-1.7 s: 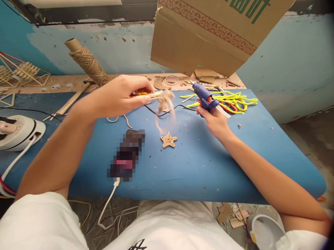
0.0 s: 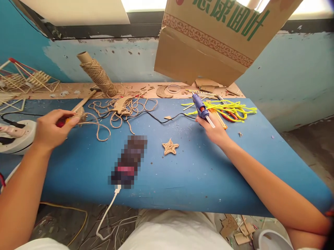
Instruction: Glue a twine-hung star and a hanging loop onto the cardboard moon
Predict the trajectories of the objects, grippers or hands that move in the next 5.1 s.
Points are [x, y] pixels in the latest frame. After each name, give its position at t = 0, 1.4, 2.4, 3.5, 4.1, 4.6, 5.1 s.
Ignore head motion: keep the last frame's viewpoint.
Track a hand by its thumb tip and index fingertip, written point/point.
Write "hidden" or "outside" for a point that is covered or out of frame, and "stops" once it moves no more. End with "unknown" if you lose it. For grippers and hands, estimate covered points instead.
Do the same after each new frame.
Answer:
blue hot glue gun: [201, 107] [190, 116] [187, 118] [188, 117] [186, 122] [187, 128] [186, 132]
twine moon with pink and orange flowers: [74, 118] [85, 126] stops
black smartphone: [128, 160] [110, 155] [87, 148] [79, 159] stops
plain twine-covered cardboard moon: [163, 92] [163, 92] [163, 92] [162, 90] [141, 91] [136, 89] [141, 142]
left hand: [80, 118]/[82, 111] [117, 154]/[106, 138] [92, 149]/[89, 131] [167, 83]/[162, 80] [136, 76]/[133, 78] [132, 67]/[127, 74] [145, 124]/[139, 117]
right hand: [194, 118]/[198, 120] [191, 126]/[187, 117] [191, 128]/[185, 116] [191, 128]/[187, 118] [191, 130]/[186, 120] [196, 133]/[186, 125] [193, 124]/[184, 109]

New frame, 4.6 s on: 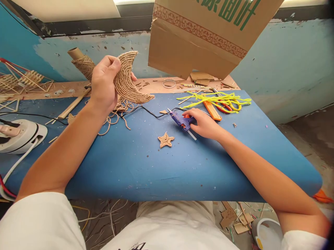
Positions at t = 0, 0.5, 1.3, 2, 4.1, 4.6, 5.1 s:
plain twine-covered cardboard moon: [127, 81] [127, 124] [110, 131] [154, 142] [149, 125] [145, 112] [151, 118]
left hand: [122, 60]/[118, 67] [135, 113]/[130, 107] [124, 119]/[119, 116] [165, 130]/[158, 128] [153, 117]/[153, 122] [151, 116]/[148, 117] [162, 126]/[156, 124]
right hand: [192, 126]/[182, 119] [188, 116]/[179, 102] [217, 31]/[214, 39] [188, 121]/[191, 128] [293, 75]/[304, 81] [168, 130]/[171, 133] [164, 128]/[170, 137]

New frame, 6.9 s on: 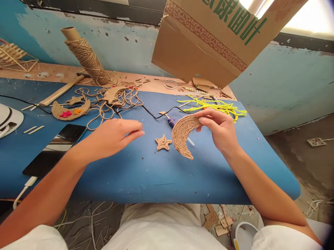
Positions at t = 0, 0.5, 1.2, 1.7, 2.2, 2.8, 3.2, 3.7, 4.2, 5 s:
blue hot glue gun: [172, 123] [172, 123] [172, 123] [172, 123] [172, 123] [172, 123] [172, 123] [172, 123] [172, 123] [179, 127]
plain twine-covered cardboard moon: [182, 133] [186, 126] [178, 136] [170, 128] [169, 135] [169, 133] [168, 140] [168, 142] [149, 112] [139, 135]
right hand: [198, 119]/[195, 117] [204, 113]/[201, 111] [194, 121]/[191, 119] [194, 126]/[193, 127] [180, 132]/[179, 132] [203, 120]/[202, 124] [180, 134]/[180, 136] [182, 134]/[185, 135] unknown

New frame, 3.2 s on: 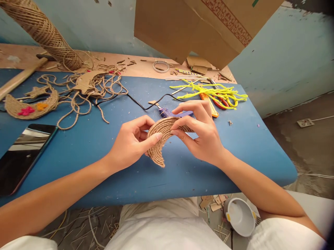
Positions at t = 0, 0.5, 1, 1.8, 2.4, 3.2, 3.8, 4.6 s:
blue hot glue gun: [167, 113] [167, 113] [167, 113] [174, 119] [177, 122] [174, 131] stops
plain twine-covered cardboard moon: [159, 137] [158, 140] [128, 103] [121, 134] [122, 148] stops
left hand: [164, 135]/[157, 134] [166, 141]/[155, 138] [130, 100]/[123, 100] [121, 119]/[110, 123] [159, 121]/[156, 113] [159, 124]/[155, 129] [154, 121]/[153, 121] [142, 109]/[144, 100]

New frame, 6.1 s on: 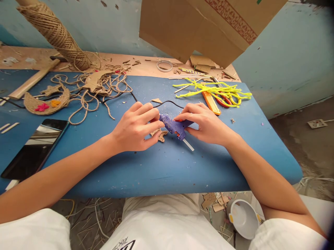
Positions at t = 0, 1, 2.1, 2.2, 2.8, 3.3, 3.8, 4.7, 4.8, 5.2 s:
blue hot glue gun: [175, 127] [175, 127] [174, 130] [174, 129] [174, 129] [172, 129] [174, 131] [177, 118] [179, 113] [192, 94]
left hand: [160, 127]/[162, 128] [166, 127]/[167, 122] [164, 126]/[162, 131] [165, 126]/[164, 129] [167, 128]/[166, 126] [154, 114]/[153, 118] [166, 128]/[164, 129] unknown
right hand: [187, 126]/[175, 123] [185, 126]/[174, 122] [182, 130]/[171, 126] [182, 130]/[171, 126] [182, 129]/[172, 125] [184, 130]/[172, 126] [183, 129]/[172, 127] [185, 125]/[178, 118] [184, 123]/[180, 113] [185, 105]/[187, 102]

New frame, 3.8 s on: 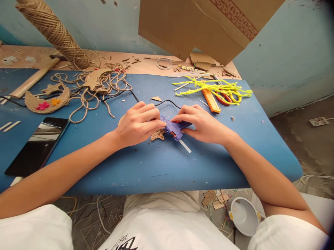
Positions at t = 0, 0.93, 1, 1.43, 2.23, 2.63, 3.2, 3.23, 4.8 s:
blue hot glue gun: [174, 128] [176, 116] [179, 110] [191, 92] [188, 95] [187, 100] [192, 114] [192, 114] [194, 111]
plain twine-covered cardboard moon: [124, 124] [124, 124] [124, 124] [124, 124] [136, 139] [142, 144] stops
small twine-covered cardboard star: [158, 134] [158, 134] [158, 134] [158, 134] [158, 134] [160, 132] [124, 143] [122, 143] [114, 164]
right hand: [183, 127]/[171, 124] [184, 123]/[178, 116] [184, 120]/[180, 111] [184, 103]/[187, 99] [187, 111]/[189, 102] [194, 111]/[185, 99] [204, 111]/[188, 111] [199, 111]/[185, 111] [117, 112]/[151, 126]

